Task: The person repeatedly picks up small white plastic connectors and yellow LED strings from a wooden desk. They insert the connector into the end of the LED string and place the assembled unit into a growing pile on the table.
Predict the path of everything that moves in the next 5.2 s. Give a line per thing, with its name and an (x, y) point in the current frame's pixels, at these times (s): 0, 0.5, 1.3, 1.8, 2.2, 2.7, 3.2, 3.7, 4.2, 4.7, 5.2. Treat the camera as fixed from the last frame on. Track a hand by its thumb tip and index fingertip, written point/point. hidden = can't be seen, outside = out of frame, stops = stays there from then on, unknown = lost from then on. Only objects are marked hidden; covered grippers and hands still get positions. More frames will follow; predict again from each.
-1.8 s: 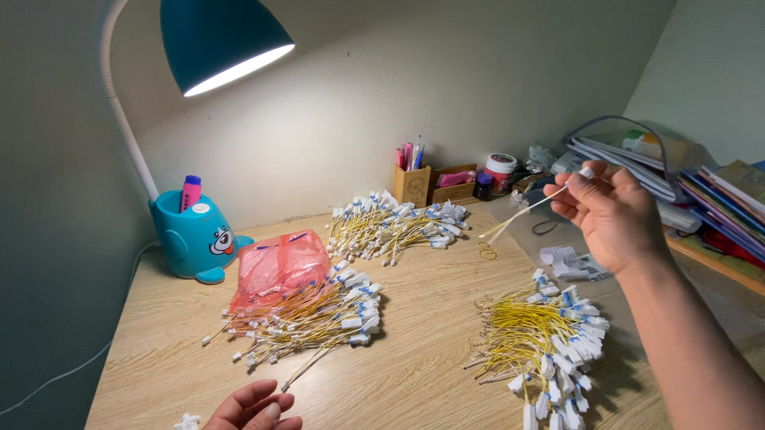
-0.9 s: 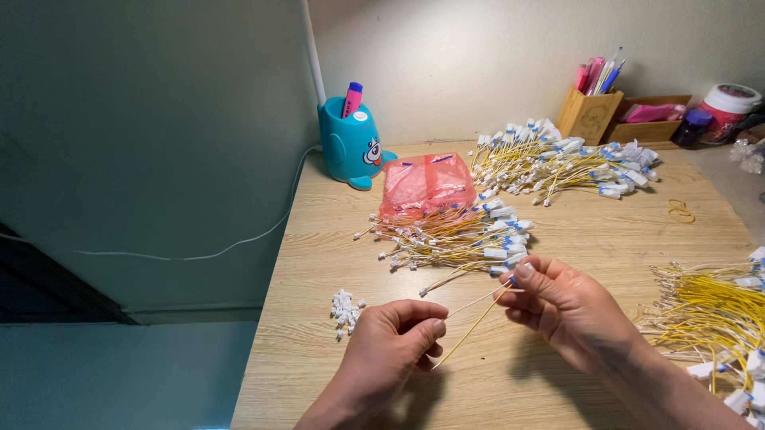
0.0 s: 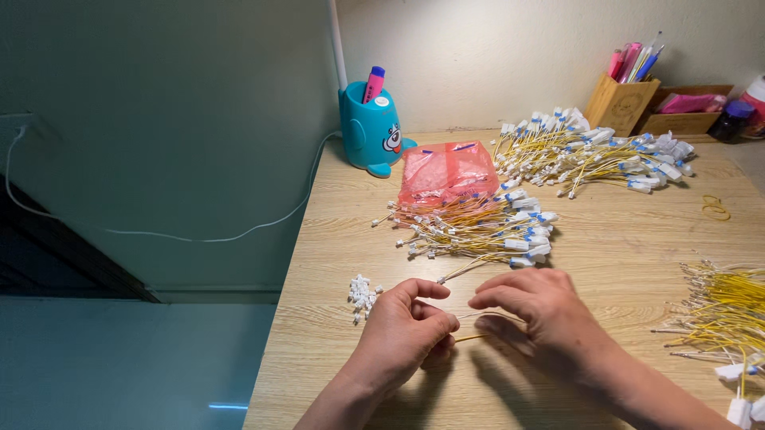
yellow and white LED string: (493, 318) (468, 331) (465, 331) (471, 332) (474, 332) (475, 334) (480, 363) (478, 338) (478, 338) (495, 321) (501, 325)
small white plastic connector: hidden hidden hidden (437, 295) (443, 305) (447, 310) (445, 306) (447, 307) (448, 309) (454, 312) (464, 318)
left hand: (456, 322)/(450, 299) (367, 259)/(371, 249) (377, 286)/(377, 289) (439, 299)/(433, 298) (446, 314)/(442, 298) (449, 319)/(443, 296) (448, 315)/(438, 293) (451, 317)/(441, 293) (453, 319)/(445, 296) (458, 319)/(454, 291) (466, 322)/(463, 302)
right hand: (477, 323)/(472, 309) (465, 317)/(466, 322) (466, 319)/(465, 325) (468, 313)/(467, 320) (468, 311)/(469, 325) (470, 312)/(474, 328) (473, 313)/(476, 324) (478, 315)/(483, 325) (477, 316)/(486, 324) (484, 320)/(488, 328) (473, 320)/(481, 327)

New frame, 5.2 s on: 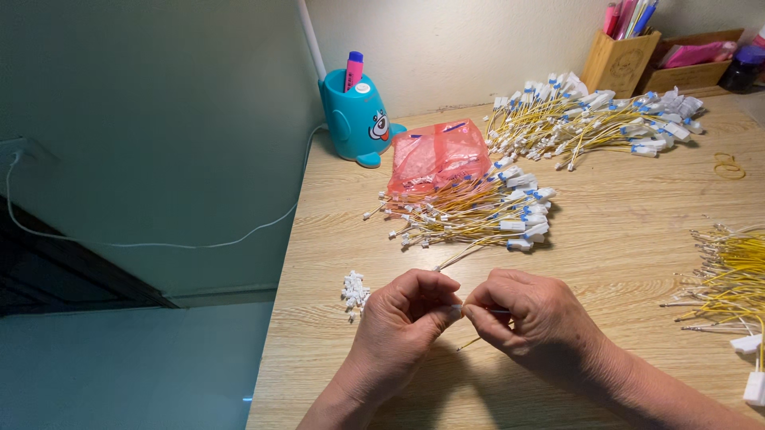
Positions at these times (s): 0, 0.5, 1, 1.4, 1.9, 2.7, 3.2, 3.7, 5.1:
yellow and white LED string: (497, 313) (480, 296) (459, 284) (463, 288) (463, 288) (463, 296) (465, 307) (471, 273) (474, 260)
small white plastic connector: (459, 308) (436, 287) (437, 285) (442, 287) (441, 289) (448, 296) (456, 302) (416, 274) (401, 267)
left hand: (461, 312)/(457, 292) (441, 294)/(427, 269) (442, 291)/(426, 271) (446, 293)/(432, 273) (445, 293)/(431, 274) (451, 300)/(440, 278) (459, 306)/(451, 288) (420, 279)/(406, 257) (407, 271)/(390, 259)
right hand: (469, 310)/(477, 316) (465, 319)/(458, 305) (467, 295)/(472, 305) (476, 285)/(480, 295) (476, 285)/(482, 294) (468, 289)/(476, 300) (468, 293)/(478, 311) (495, 284)/(488, 230) (526, 264)/(514, 205)

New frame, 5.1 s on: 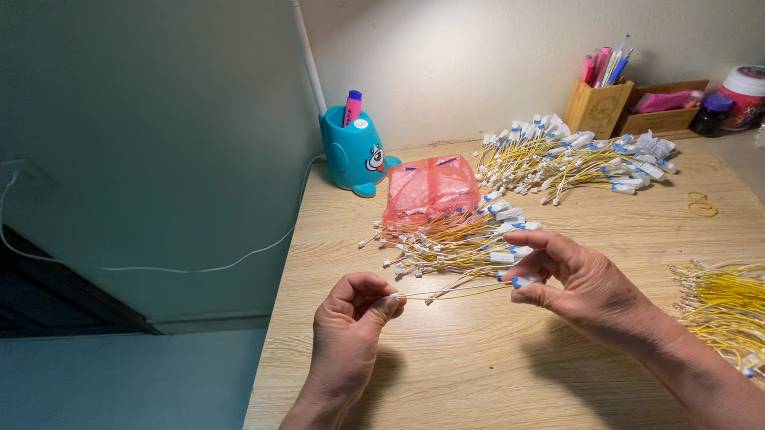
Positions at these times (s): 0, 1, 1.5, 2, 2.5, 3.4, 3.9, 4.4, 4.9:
yellow and white LED string: hidden hidden hidden hidden outside (489, 307) (488, 317) (488, 334) (488, 336)
left hand: (402, 300)/(386, 288) (400, 298)/(391, 279) (397, 299)/(389, 274) (402, 309)/(398, 286) (407, 311)/(403, 286) (437, 327)/(444, 322) (425, 323)/(430, 305) (423, 332)/(424, 303) (423, 335)/(424, 306)
right hand: (516, 294)/(504, 238) (511, 279)/(507, 227) (643, 217)/(633, 213) outside outside (539, 299)/(528, 286) (541, 318)/(530, 299) (530, 335)/(530, 324) (540, 334)/(520, 272)

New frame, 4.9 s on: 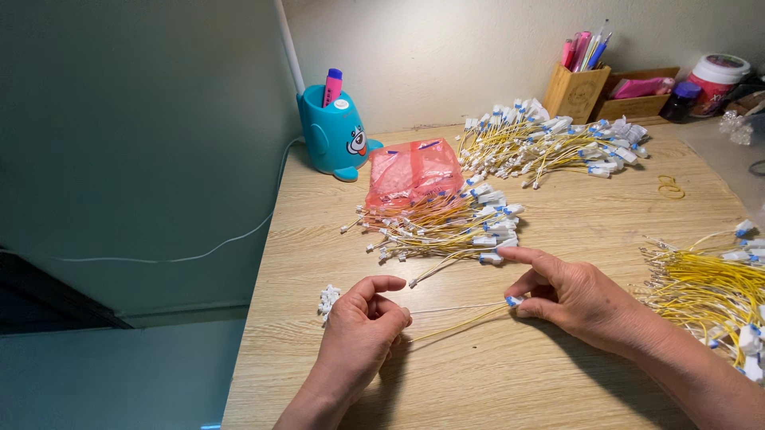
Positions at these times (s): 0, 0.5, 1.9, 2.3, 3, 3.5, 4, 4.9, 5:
left hand: (406, 315)/(407, 287) (409, 315)/(409, 286) (339, 331)/(343, 333) (342, 322)/(349, 317) (407, 299)/(414, 292) (414, 304)/(415, 291) (413, 303)/(407, 296) (408, 294)/(411, 290) (409, 294)/(412, 291)
right hand: (519, 311)/(500, 252) (523, 306)/(506, 256) (437, 313)/(438, 315) (435, 312)/(438, 315) (440, 303)/(439, 310) stops

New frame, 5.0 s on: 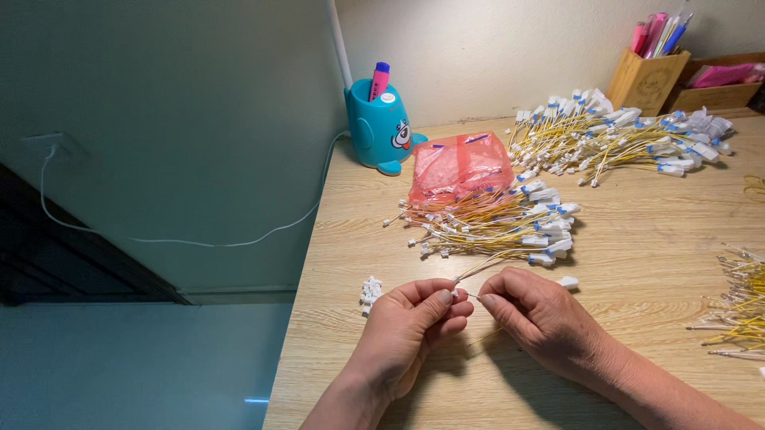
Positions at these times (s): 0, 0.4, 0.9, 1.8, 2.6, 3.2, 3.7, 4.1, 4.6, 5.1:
yellow and white LED string: (514, 313) (516, 314) (518, 311) (518, 314) (512, 303) (498, 304) (477, 304) (480, 300) stops
small white plastic connector: (455, 294) (457, 298) (461, 300) (467, 308) (463, 302) (456, 300) (455, 296) (459, 301) (462, 302) (467, 298)
left hand: (451, 291)/(454, 288) (458, 294)/(461, 289) (461, 302)/(455, 288) (465, 308)/(458, 294) (463, 301)/(453, 284) (455, 300)/(445, 283) (453, 296)/(439, 282) (457, 301)/(444, 283) (460, 302)/(445, 283) (466, 299)/(452, 278)
right hand: (485, 300)/(483, 307) (484, 300)/(486, 307) (488, 303)/(493, 310) (486, 313)/(494, 317) (484, 305)/(473, 289) (478, 309)/(481, 303) (475, 319)/(476, 321) (483, 294)/(489, 302) (481, 295)/(492, 306) (486, 287)/(497, 304)

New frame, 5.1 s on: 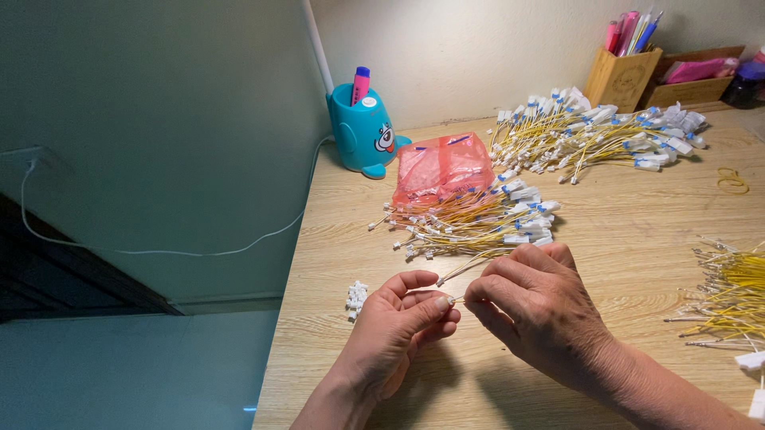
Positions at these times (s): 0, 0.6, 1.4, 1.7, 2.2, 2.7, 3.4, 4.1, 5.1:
yellow and white LED string: (463, 300) (469, 291) (464, 292) (467, 296) (473, 257) (477, 254) (480, 255) (476, 252) (480, 263)
small white plastic connector: (451, 300) (457, 289) (456, 291) (460, 294) (421, 265) (417, 262) (419, 262) (416, 262) (429, 229)
left hand: (449, 301)/(435, 281) (457, 290)/(438, 261) (456, 293)/(435, 265) (461, 298)/(444, 270) (417, 266)/(405, 241) (412, 264)/(400, 242) (417, 267)/(395, 246) (416, 263)/(395, 244) (413, 263)/(409, 239)
right hand: (466, 289)/(478, 305) (476, 287)/(482, 297) (471, 288)/(475, 294) (471, 291)/(478, 302) (520, 235)/(500, 221) (530, 232)/(523, 242) (535, 253)/(525, 205) (529, 255)/(521, 209) (727, 235)/(720, 237)

